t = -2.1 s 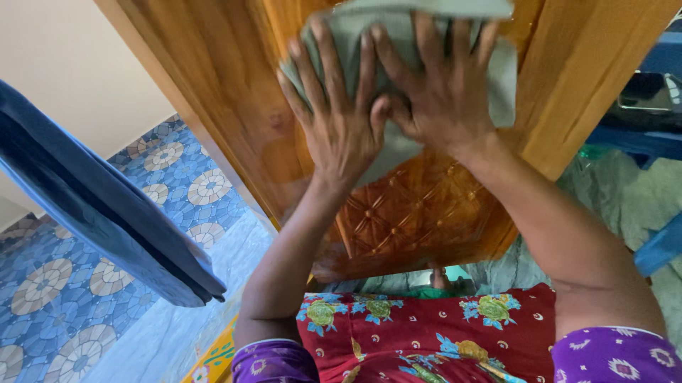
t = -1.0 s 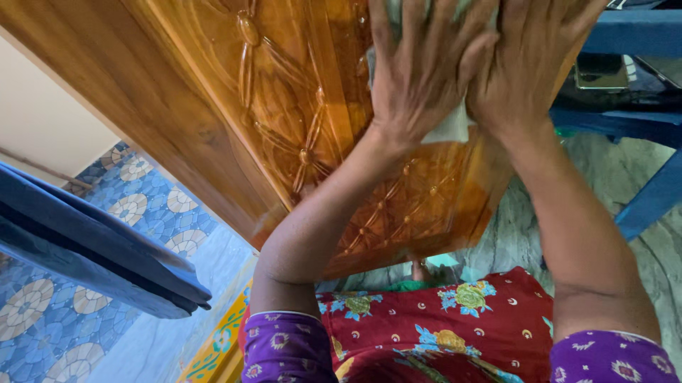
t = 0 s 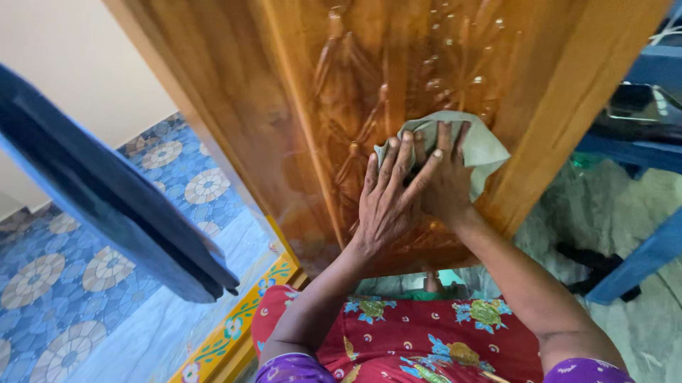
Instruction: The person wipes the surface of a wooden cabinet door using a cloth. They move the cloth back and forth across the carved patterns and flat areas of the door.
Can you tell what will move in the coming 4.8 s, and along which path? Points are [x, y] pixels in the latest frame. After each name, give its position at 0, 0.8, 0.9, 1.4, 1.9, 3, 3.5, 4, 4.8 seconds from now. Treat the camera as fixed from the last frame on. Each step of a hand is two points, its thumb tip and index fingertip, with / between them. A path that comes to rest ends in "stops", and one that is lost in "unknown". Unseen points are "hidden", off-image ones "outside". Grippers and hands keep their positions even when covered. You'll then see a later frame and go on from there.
grey-green cloth: [445, 157] [380, 124] [378, 145] [334, 76] [360, 139] [476, 59] [501, 88] [503, 71] [504, 45]
left hand: [413, 185]/[435, 149] [350, 230]/[342, 207] [351, 235]/[343, 212] [350, 241]/[341, 218] [353, 245]/[340, 221] [351, 246]/[334, 227] stops
right hand: [404, 161]/[414, 128] [338, 141]/[339, 105] [335, 161]/[331, 127] [301, 96]/[265, 52] [321, 154]/[303, 116] [432, 65]/outside [477, 84]/[505, 34] unknown

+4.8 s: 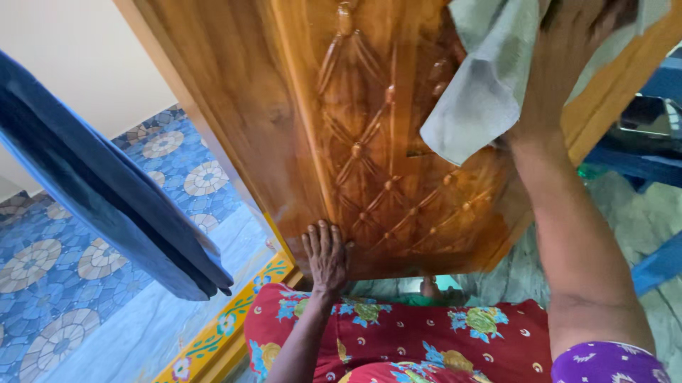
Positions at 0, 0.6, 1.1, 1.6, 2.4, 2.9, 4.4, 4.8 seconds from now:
grey-green cloth: [522, 53] [432, 69] [352, 83] [390, 156] [407, 205] [475, 170] [366, 163] [356, 130]
left hand: [349, 246]/[333, 227] [349, 248]/[335, 226] [350, 250]/[337, 227] [347, 259]/[340, 234] [349, 281]/[347, 259] [348, 280]/[344, 260] [345, 277]/[343, 256] [343, 275]/[341, 253]
right hand: [484, 40]/outside [406, 66]/[412, 26] [314, 97]/[299, 61] [353, 164]/[342, 132] [378, 213]/[366, 196] [433, 176]/[445, 154] [334, 184]/[315, 162] [311, 152]/[284, 115]

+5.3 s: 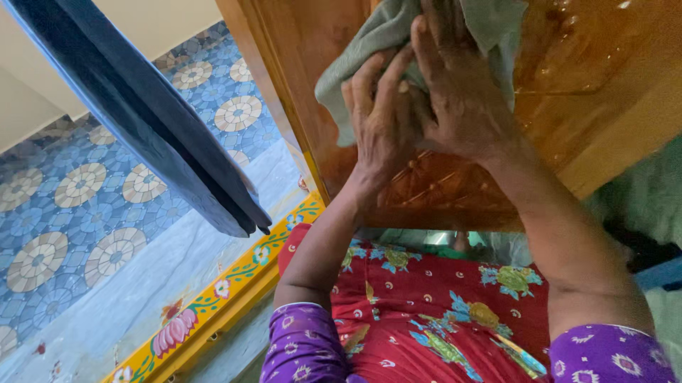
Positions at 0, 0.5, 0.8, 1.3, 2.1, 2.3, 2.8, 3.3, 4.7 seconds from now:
grey-green cloth: [424, 59] [427, 108] [403, 168] [434, 155] [573, 74] outside outside outside [445, 25]
left hand: [404, 88]/[404, 55] [455, 124]/[449, 84] [434, 176]/[430, 152] [460, 174]/[466, 160] [610, 100]/[655, 56] outside outside [648, 11]/outside [484, 11]/outside
right hand: [410, 96]/[431, 34] [494, 162]/[515, 149] [507, 192]/[528, 176] [516, 198]/[536, 184] [520, 193]/[533, 175] [523, 193]/[536, 174] [527, 196]/[543, 179] [527, 199]/[546, 182] [503, 211]/[519, 194]

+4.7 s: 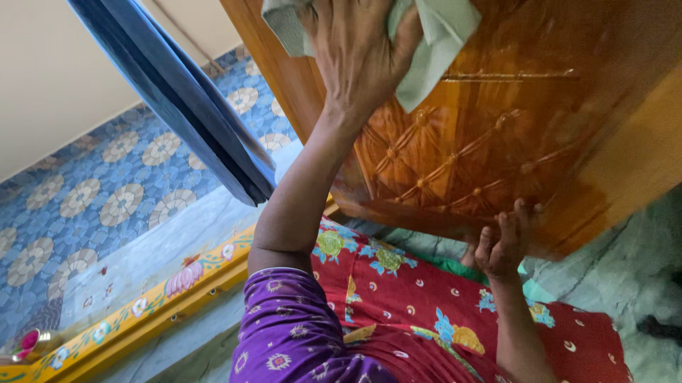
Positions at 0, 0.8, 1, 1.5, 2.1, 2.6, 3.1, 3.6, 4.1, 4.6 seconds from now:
grey-green cloth: [378, 27] [407, 171] [430, 154] [437, 191] [436, 199] [406, 213] [445, 229] [492, 217] [502, 167] [463, 158]
left hand: [416, 12]/outside [430, 196]/[428, 186] [457, 176]/[459, 159] [466, 212]/[479, 188] [425, 231]/[440, 208] [378, 240]/[375, 222] [381, 245]/[379, 216] [387, 246]/[381, 213] [385, 242]/[380, 213] [381, 241]/[387, 216]
right hand: [487, 230]/[505, 214] [479, 235]/[495, 226] [482, 235]/[510, 223] [489, 241]/[510, 228] [430, 213]/[440, 192] [386, 223]/[385, 210] [435, 235]/[437, 221] [452, 213]/[471, 203] [453, 162]/[489, 140] [434, 155]/[439, 138]

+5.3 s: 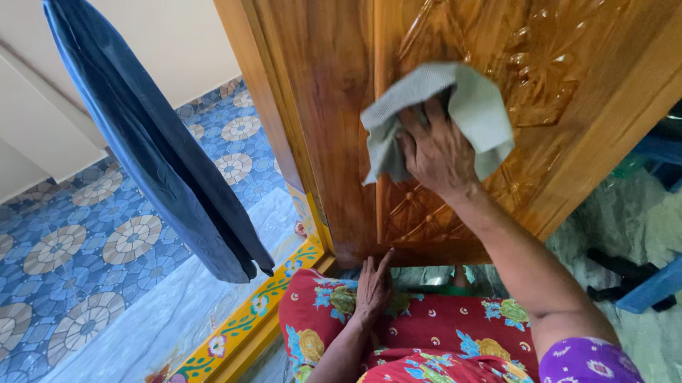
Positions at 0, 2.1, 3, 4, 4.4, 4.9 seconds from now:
grey-green cloth: [437, 119] hidden [580, 120] [418, 141] [417, 84] [548, 55]
left hand: [385, 275]/[390, 248] [392, 282]/[392, 265] [391, 274]/[392, 258] [398, 273]/[397, 268] stops

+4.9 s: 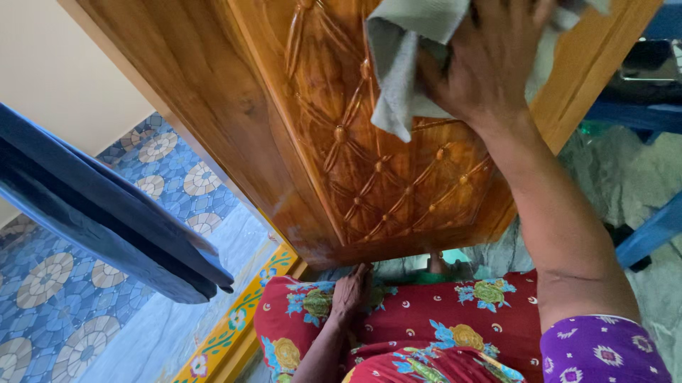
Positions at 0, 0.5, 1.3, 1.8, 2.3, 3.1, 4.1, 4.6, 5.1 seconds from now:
grey-green cloth: [469, 43] [478, 157] [341, 122] [339, 107] [421, 31] [420, 133] [376, 148] [426, 145] [511, 49]
left hand: [370, 273]/[370, 268] [370, 270]/[369, 266] [367, 231]/[366, 221] [321, 117]/[319, 84] [435, 11]/outside [435, 140]/[444, 112] [370, 160]/[370, 131] [433, 149]/[443, 119] [540, 43]/outside
right hand: [415, 50]/outside [430, 167]/[450, 130] [306, 154]/[297, 128] [343, 117]/[326, 81] [448, 22]/outside [428, 146]/[444, 109] [377, 169]/[374, 139] [433, 155]/[444, 122] [518, 64]/outside

